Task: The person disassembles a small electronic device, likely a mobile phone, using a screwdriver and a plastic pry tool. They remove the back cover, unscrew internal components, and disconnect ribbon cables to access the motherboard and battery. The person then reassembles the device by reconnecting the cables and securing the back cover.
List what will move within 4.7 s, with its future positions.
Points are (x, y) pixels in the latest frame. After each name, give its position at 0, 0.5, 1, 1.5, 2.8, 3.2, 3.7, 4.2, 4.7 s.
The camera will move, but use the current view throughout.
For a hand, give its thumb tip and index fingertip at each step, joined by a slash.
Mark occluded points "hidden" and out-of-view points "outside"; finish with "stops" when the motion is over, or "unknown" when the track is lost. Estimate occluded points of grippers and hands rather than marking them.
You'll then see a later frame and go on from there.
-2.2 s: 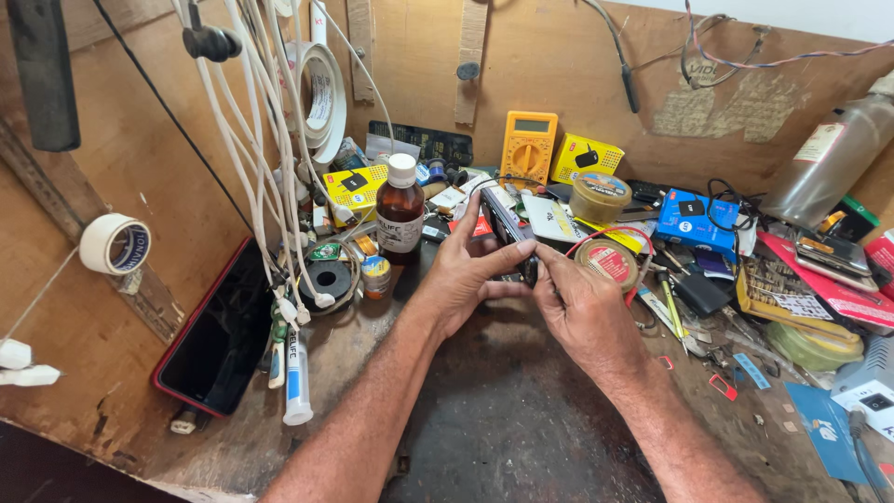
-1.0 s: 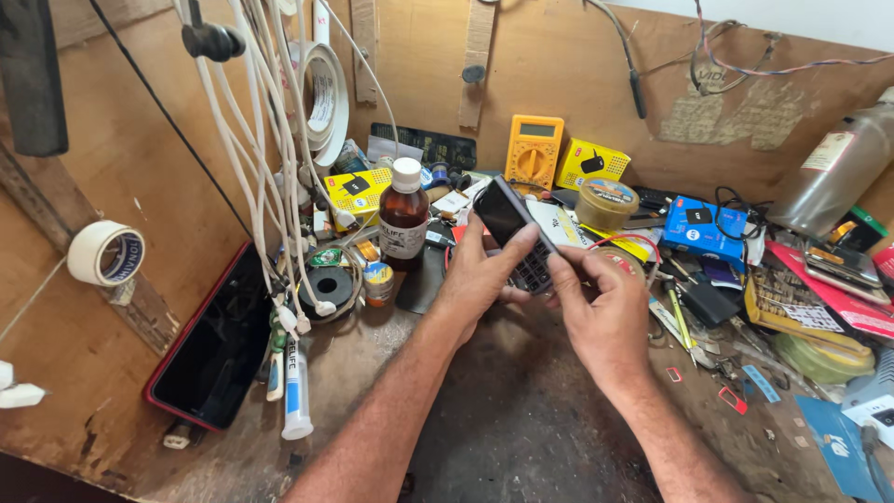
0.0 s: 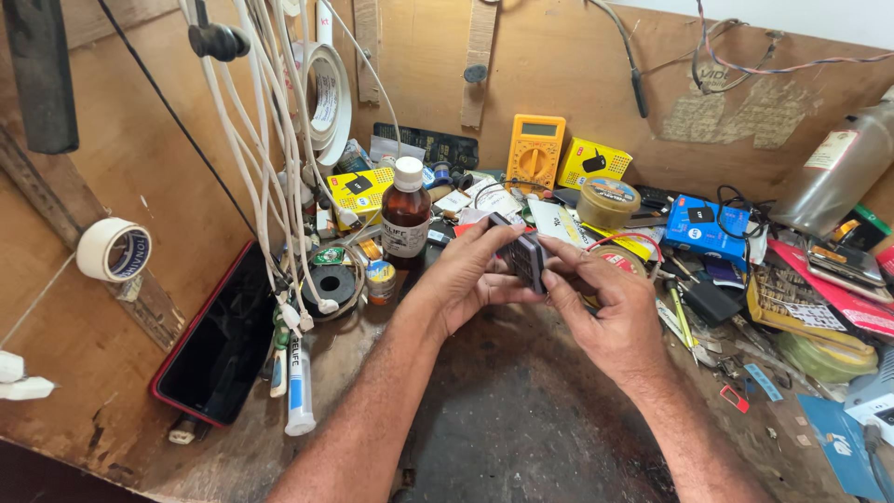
flat metal pry tool with blue and white label: (675, 326) (675, 326) (670, 321) (668, 318) (747, 217) (730, 230) (624, 277) (573, 310) (583, 332)
left hand: (515, 229)/(522, 226) (525, 247)/(495, 199) (536, 252)/(499, 198) (534, 255)/(494, 200) (541, 263)/(500, 221) (538, 267)/(508, 222) (533, 272)/(495, 219) stops
right hand: (549, 281)/(548, 243) (554, 283)/(542, 262) (639, 242)/(626, 236) (649, 308)/(667, 304) (742, 208)/(744, 216) (715, 226)/(709, 231) (625, 277)/(622, 246) (567, 317)/(569, 294) (563, 318)/(568, 296)

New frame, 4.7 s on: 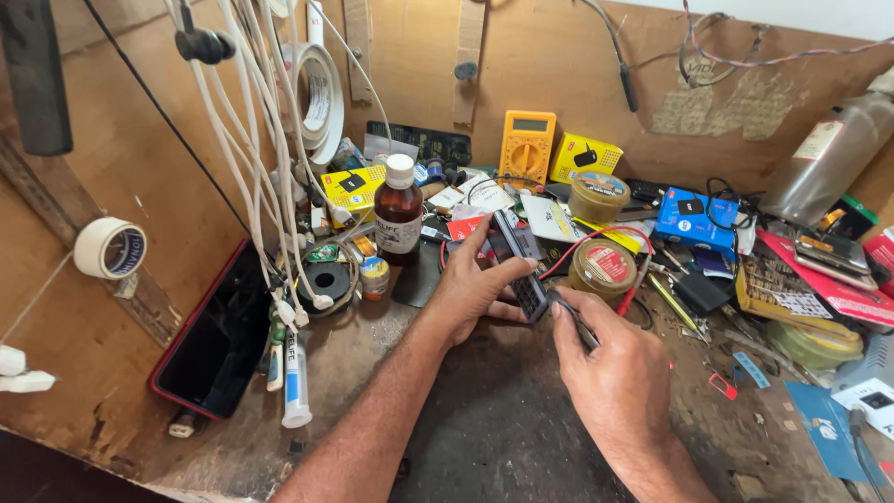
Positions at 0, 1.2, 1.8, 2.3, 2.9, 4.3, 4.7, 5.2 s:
flat metal pry tool with blue and white label: (576, 323) (570, 300) (561, 292) (559, 290) hidden (566, 298) (554, 291) (573, 300)
right hand: (557, 310)/(562, 289) (559, 300)/(561, 286) (554, 289)/(551, 288) (555, 291)/(551, 288) (549, 296)/(552, 285) (551, 297)/(555, 281) (552, 291)/(555, 286) (562, 290)/(561, 292)

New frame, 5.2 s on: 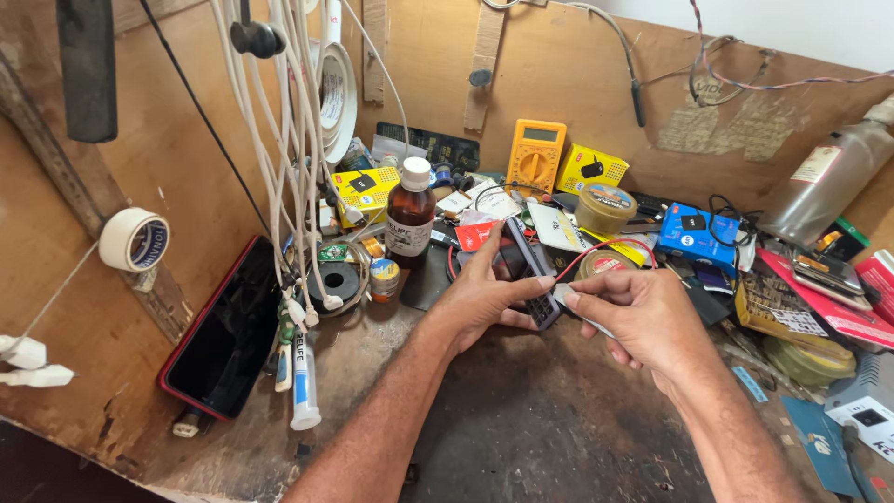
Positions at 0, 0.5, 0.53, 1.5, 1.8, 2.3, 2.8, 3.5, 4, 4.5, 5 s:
flat metal pry tool with blue and white label: (581, 309) (576, 304) (576, 304) (567, 297) (580, 306) (578, 299) (573, 297) (563, 268) (556, 269) stops
left hand: (546, 282)/(501, 224) (543, 284)/(495, 225) (543, 284)/(494, 225) (541, 272)/(495, 226) (547, 304)/(498, 224) (561, 308)/(494, 222) stops
right hand: (571, 299)/(569, 301) (562, 302)/(567, 291) (561, 301)/(567, 290) (559, 293)/(563, 295) (567, 295)/(566, 300) (566, 292)/(569, 299) (562, 288)/(565, 292) (564, 273)/(569, 264) (552, 277)/(557, 264) (544, 270)/(550, 262) (550, 267)/(549, 265)

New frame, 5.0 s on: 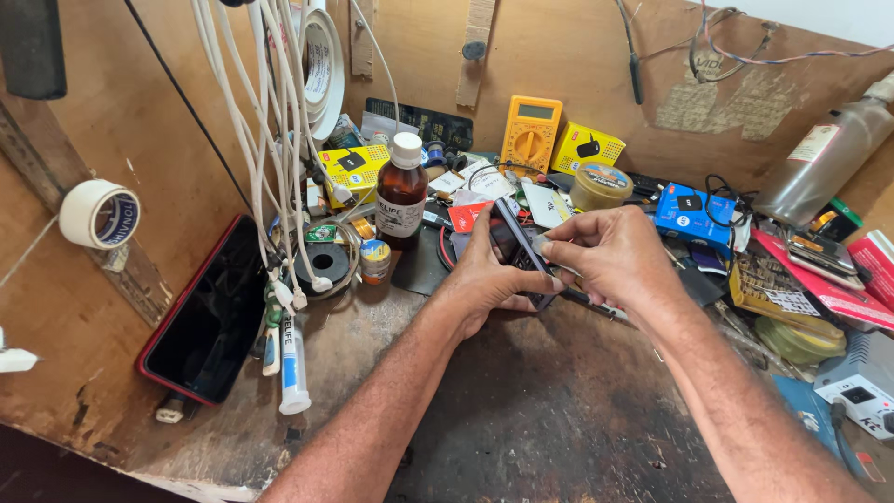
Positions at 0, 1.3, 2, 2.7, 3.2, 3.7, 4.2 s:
dark keypad mobile phone: (522, 250) (525, 249) (518, 250) (511, 246) (521, 249) (516, 239) (515, 231)
flat metal pry tool with blue and white label: (553, 256) (547, 232) (526, 223) (526, 224) (526, 225) (597, 244) (584, 270)
left hand: (555, 289)/(485, 209) (553, 287)/(484, 209) (552, 292)/(485, 207) (542, 281)/(481, 208) (552, 289)/(486, 208) (540, 261)/(512, 202) (523, 236)/(509, 197)
right hand: (546, 249)/(545, 248) (547, 234)/(547, 226) (527, 228)/(529, 216) (521, 222)/(520, 214) (524, 221)/(526, 215) (584, 218)/(582, 216) (564, 259)/(571, 243)

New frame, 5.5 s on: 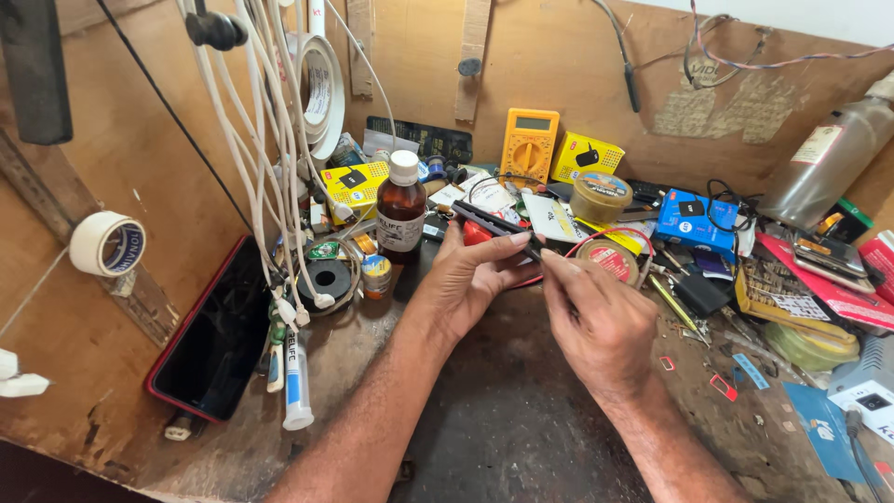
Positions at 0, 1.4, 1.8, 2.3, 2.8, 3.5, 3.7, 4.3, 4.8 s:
dark keypad mobile phone: (500, 231) (508, 243) (517, 247) (513, 246) (519, 261) stops
flat metal pry tool with blue and white label: (556, 278) (585, 298) (584, 296) (588, 286) (546, 237) (552, 267) (539, 254) (542, 250) (544, 248)
left hand: (518, 242)/(495, 203) (525, 235)/(492, 195) (535, 262)/(488, 201) (532, 271)/(472, 208) (537, 274)/(487, 212) (540, 270)/(492, 214) (540, 269)/(491, 213) (543, 266)/(493, 211) (537, 271)/(490, 212)
right hand: (549, 271)/(554, 251) (547, 282)/(550, 266) (555, 275)/(555, 263) (560, 269)/(556, 266) (544, 236)/(540, 230) (529, 236)/(531, 219) (531, 235)/(530, 217) (524, 233)/(520, 215) (524, 230)/(520, 221)

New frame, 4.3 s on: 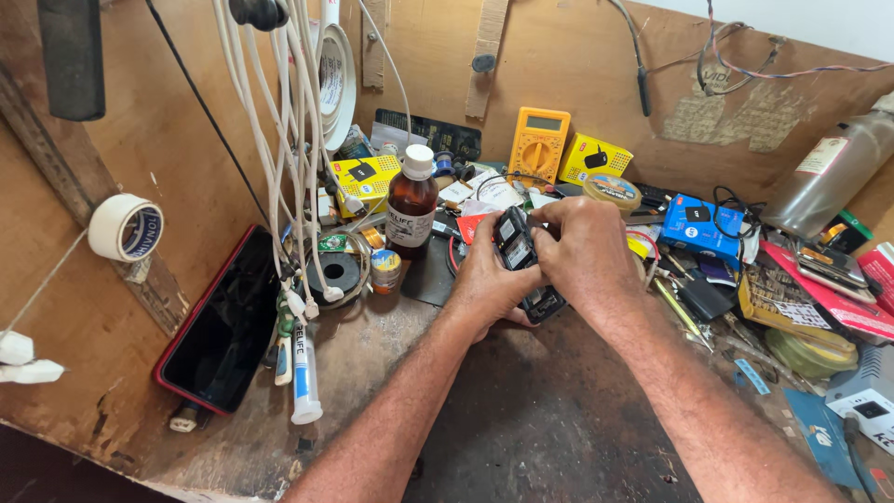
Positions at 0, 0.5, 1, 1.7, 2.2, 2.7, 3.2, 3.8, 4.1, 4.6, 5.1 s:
dark keypad mobile phone: (527, 263) (528, 262) (530, 263) (530, 261) (531, 262) (509, 252) (519, 248) (517, 241) (517, 244) (517, 241) (532, 242)
flat metal pry tool with blue and white label: (555, 252) (557, 250) (554, 249) (532, 204) (553, 231) (617, 265) (615, 256) (629, 274) (630, 279) (637, 285) (628, 275)
left hand: (558, 268)/(505, 211) (552, 273)/(503, 212) (560, 271)/(507, 211) (550, 276)/(507, 212) (553, 275)/(511, 212) (542, 244)/(530, 222) (480, 228)/(513, 212) (484, 230)/(505, 213) (482, 229)/(501, 213) (495, 225)/(508, 212) (543, 230)/(508, 181)
right hand: (538, 234)/(534, 215) (538, 231)/(533, 222) (538, 219)/(544, 204) (532, 213)/(534, 198) (536, 213)/(536, 200) (602, 240)/(607, 230) (576, 254)/(605, 234) (515, 285)/(549, 252) (516, 283)/(548, 256) (528, 271)/(541, 254) (559, 253)/(529, 243)

